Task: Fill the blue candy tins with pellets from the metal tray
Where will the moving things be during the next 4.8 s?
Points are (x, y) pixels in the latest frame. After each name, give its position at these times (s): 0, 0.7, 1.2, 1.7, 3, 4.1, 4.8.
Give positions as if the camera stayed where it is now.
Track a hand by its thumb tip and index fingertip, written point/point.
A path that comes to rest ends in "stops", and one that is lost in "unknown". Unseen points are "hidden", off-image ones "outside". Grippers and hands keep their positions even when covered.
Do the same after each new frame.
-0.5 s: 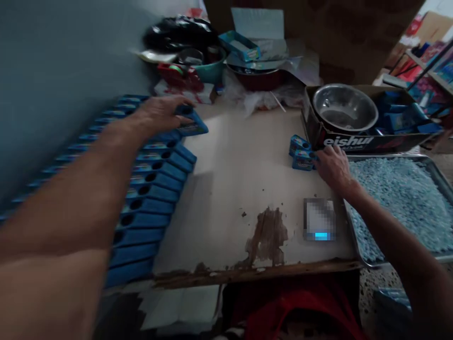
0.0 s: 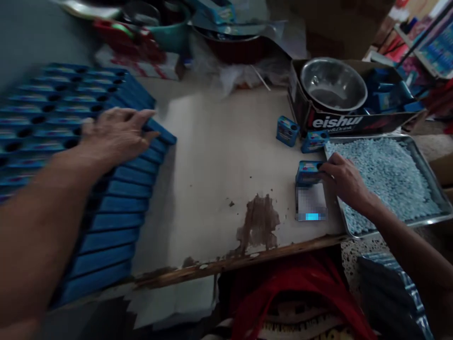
blue candy tin: (309, 172) (318, 191) stops
left hand: (171, 130)/(160, 114) (247, 157)/(230, 137) (286, 187)/(287, 168) (295, 197)/(292, 179) (292, 193)/(287, 181) (287, 203)/(283, 190) (273, 203)/(274, 188)
right hand: (317, 171)/(318, 175) (348, 187)/(345, 180) (362, 186)/(362, 184) (341, 187)/(331, 188) (360, 195)/(355, 193) (333, 187)/(332, 185) (346, 175)/(346, 171)

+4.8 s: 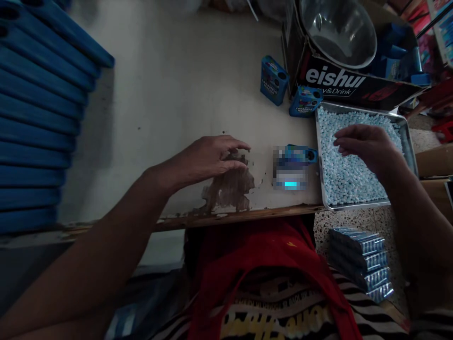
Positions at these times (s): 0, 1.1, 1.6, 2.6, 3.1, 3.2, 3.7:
left hand: (246, 164)/(250, 150) (252, 161)/(252, 148) (247, 162)/(250, 149) (260, 159)/(258, 145) (256, 160)/(255, 147) stops
right hand: (333, 143)/(333, 139) (317, 150)/(307, 152) (330, 156)/(325, 154) (323, 156)/(320, 156) (329, 170)/(324, 167) (332, 171)/(326, 168) (314, 153)/(313, 150)

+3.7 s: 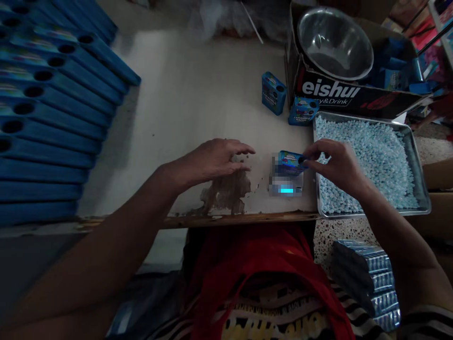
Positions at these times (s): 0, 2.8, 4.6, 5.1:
right hand: (308, 159)/(306, 156) (338, 160)/(342, 162) (335, 185)/(335, 173) (341, 169)/(343, 168)

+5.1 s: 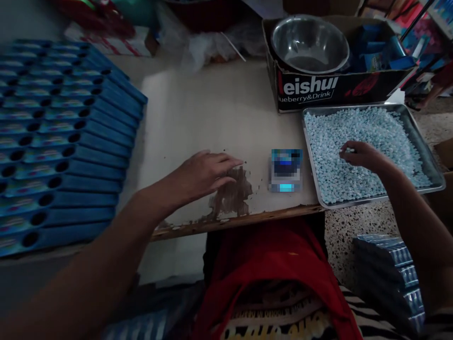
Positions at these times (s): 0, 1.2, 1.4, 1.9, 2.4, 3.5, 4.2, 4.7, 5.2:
blue candy tin: (287, 160) (284, 159) (284, 157) (284, 157) (284, 157) (157, 185) (67, 8) (129, 76) (129, 76)
left hand: (233, 175)/(243, 163) (243, 169)/(247, 159) (246, 168)/(249, 157) (261, 170)/(260, 157) (262, 172)/(261, 154) (155, 186)/(149, 173) outside unknown
right hand: (337, 157)/(340, 157) (296, 155)/(286, 154) (299, 149)/(301, 145) (335, 158)/(335, 154) (300, 153)/(300, 152) (282, 144)/(285, 143) (264, 138)/(265, 141) (261, 141)/(267, 141) (325, 140)/(327, 140)

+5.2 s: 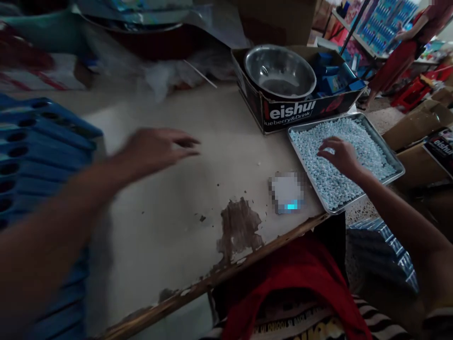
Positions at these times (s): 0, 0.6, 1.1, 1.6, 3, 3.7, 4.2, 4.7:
steel bowl: (280, 72) (280, 72) (280, 72) (280, 72) (156, 65) (176, 90) (176, 98) (176, 98)
blue candy tin: hidden hidden hidden hidden (274, 105) (267, 105) (216, 13) (245, 31)
blue candy tin: hidden hidden hidden hidden (302, 90) (291, 100) (284, 106) (296, 68)
left hand: (216, 149)/(210, 147) (257, 163)/(257, 163) (301, 157)/(303, 153) unknown
right hand: (315, 153)/(316, 153) (308, 184)/(304, 184) (312, 190)/(309, 185) (309, 187)/(305, 185) (361, 107)/(354, 113) (274, 115)/(270, 112) (289, 108)/(282, 102) (300, 76)/(300, 80)

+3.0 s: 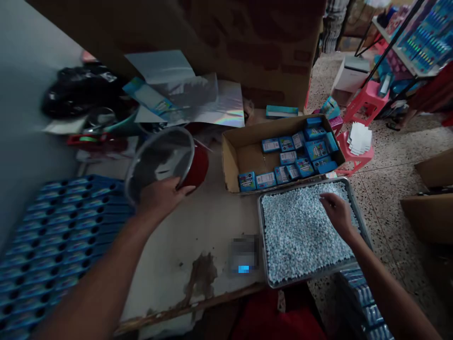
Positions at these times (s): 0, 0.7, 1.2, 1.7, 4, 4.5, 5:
steel bowl: (160, 166) (178, 169) stops
blue candy tin: (247, 181) (242, 180) (179, 162) (185, 189) (293, 222) (290, 222) (284, 221)
blue candy tin: (265, 179) (262, 178) (260, 177) (257, 166) (292, 234) (291, 233) (285, 231)
left hand: (192, 187)/(180, 192) (200, 190)/(199, 180) (198, 165)/(194, 167) (202, 195)/(188, 194) (294, 236)/(289, 218) (293, 237)/(290, 220) (280, 229)/(283, 215)
right hand: (320, 201)/(317, 200) (251, 183)/(250, 179) (266, 177)/(264, 168) (259, 174)/(267, 167) (326, 206)/(318, 212) (315, 209)/(304, 216) (311, 200)/(316, 191)

